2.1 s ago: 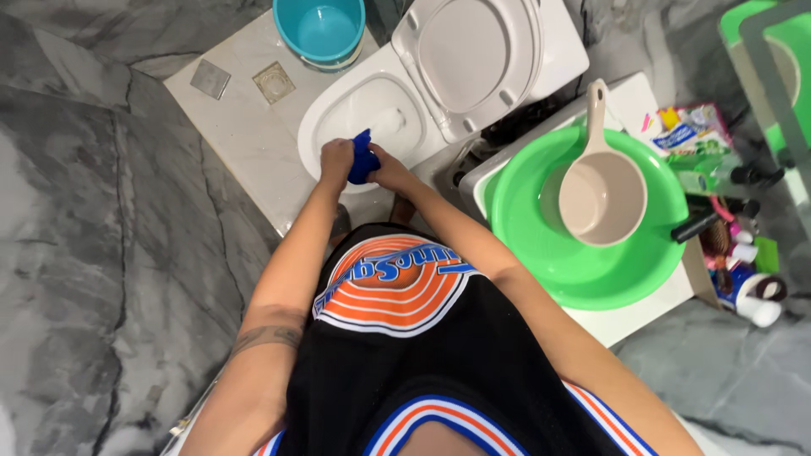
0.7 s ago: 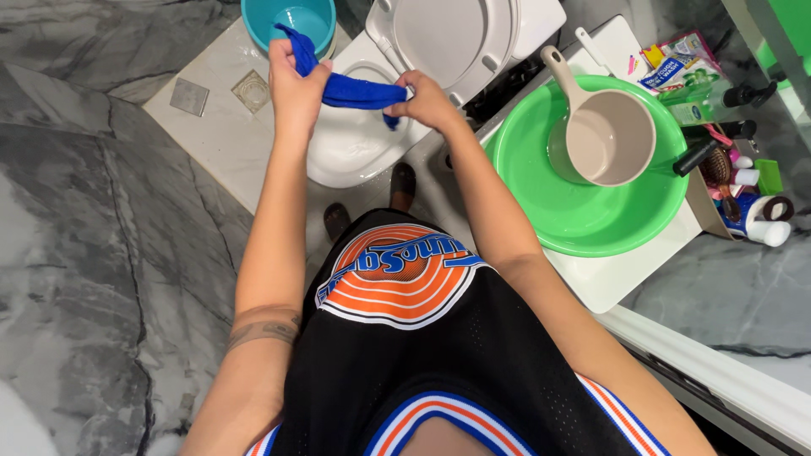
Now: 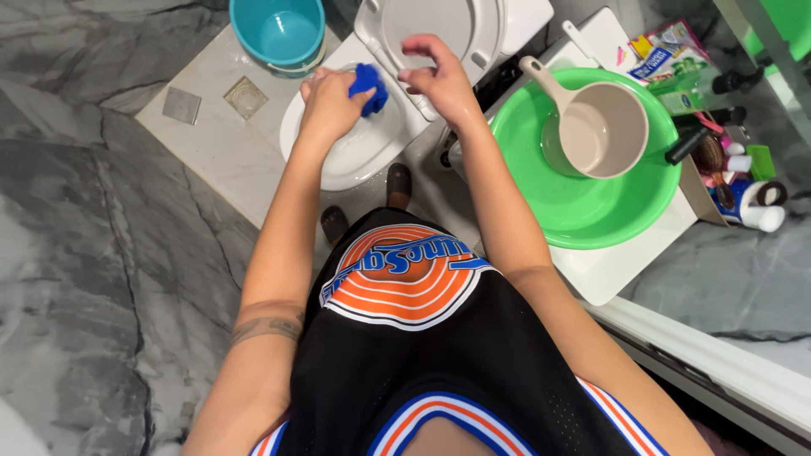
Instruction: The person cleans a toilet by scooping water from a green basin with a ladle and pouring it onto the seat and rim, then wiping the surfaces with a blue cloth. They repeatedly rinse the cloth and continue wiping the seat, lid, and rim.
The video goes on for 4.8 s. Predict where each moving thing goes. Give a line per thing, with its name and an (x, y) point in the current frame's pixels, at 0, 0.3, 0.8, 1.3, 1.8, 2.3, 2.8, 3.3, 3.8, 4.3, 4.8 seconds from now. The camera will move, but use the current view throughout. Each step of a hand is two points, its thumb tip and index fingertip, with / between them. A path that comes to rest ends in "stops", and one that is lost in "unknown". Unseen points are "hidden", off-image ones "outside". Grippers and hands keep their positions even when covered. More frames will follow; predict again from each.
blue cloth: (369, 89) (355, 103) (362, 104) (368, 104) (376, 124) (423, 75) (458, 14) outside outside outside (422, 76)
beige plastic ladle: (601, 129) (601, 129) (596, 127) (560, 138) (559, 135) outside outside outside outside outside (592, 156)
left hand: (370, 94)/(362, 85) (357, 92)/(356, 78) (362, 74)/(364, 91) (371, 97)/(369, 99) (383, 85)/(378, 92) (440, 45)/(435, 42) outside outside outside outside (451, 40)/(436, 40)
right hand: (410, 79)/(410, 51) (541, 94)/(533, 96) (554, 149)/(553, 147) (542, 184)/(544, 183) (537, 179)/(529, 184) (469, 45)/(465, 68) outside outside outside (536, 64)/(555, 43) (562, 206)/(571, 207)

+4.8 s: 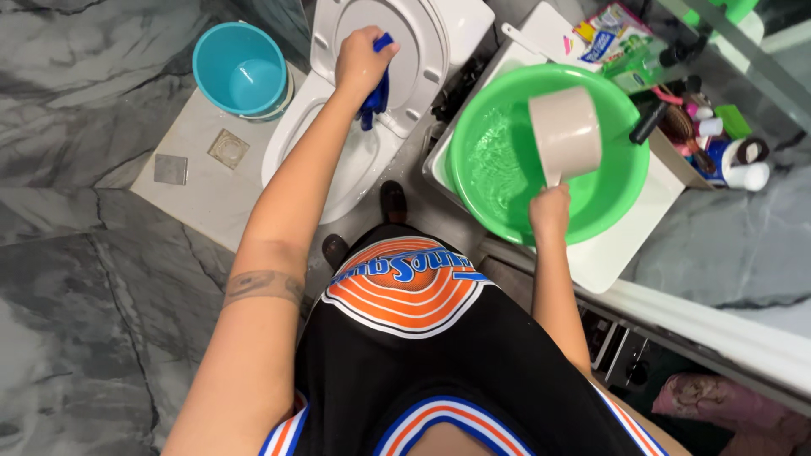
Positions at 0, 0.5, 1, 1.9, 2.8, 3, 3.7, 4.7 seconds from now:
blue cloth: (376, 86) (373, 130) (361, 145) (352, 148) (345, 152) stops
beige plastic ladle: (565, 132) (528, 153) (541, 163) (524, 118) (346, 69) (347, 65) (347, 61) (563, 153)
left hand: (397, 46)/(383, 48) (385, 101)/(376, 100) (368, 115)/(362, 111) (353, 119)/(348, 118) (338, 124)/(329, 115) (339, 129)/(334, 117) (342, 131)/(335, 120) (340, 125)/(333, 126)
right hand: (545, 187)/(554, 186) (519, 200)/(521, 206) (538, 211)/(525, 215) (513, 174)/(499, 195) (349, 122)/(352, 138) (349, 119)/(353, 129) (357, 122)/(359, 126) (576, 194)/(595, 182)

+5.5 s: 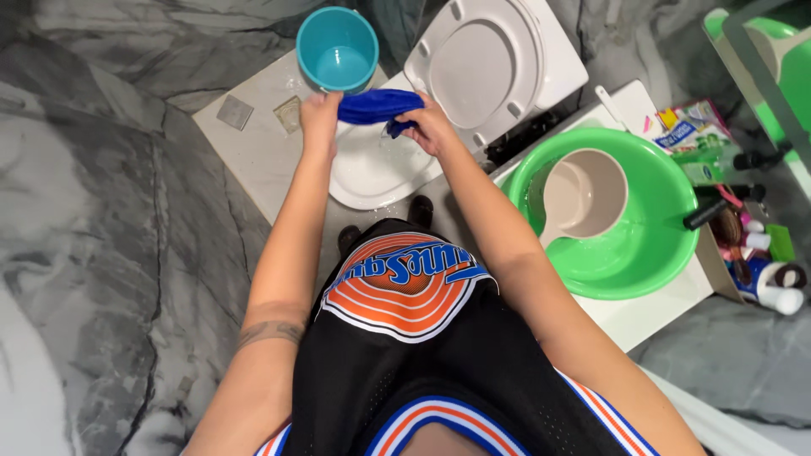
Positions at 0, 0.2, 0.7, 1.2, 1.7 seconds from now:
blue cloth: (378, 108) (376, 116) (391, 95) (378, 96) hidden
left hand: (346, 85)/(344, 97) (352, 102)/(367, 123) (394, 85)/(382, 88) (414, 127)/(416, 122) (423, 144)/(432, 137)
right hand: (397, 114)/(400, 96) (376, 132)/(376, 105) (395, 66)/(382, 80) (370, 110)/(374, 105) (368, 148)/(368, 143)

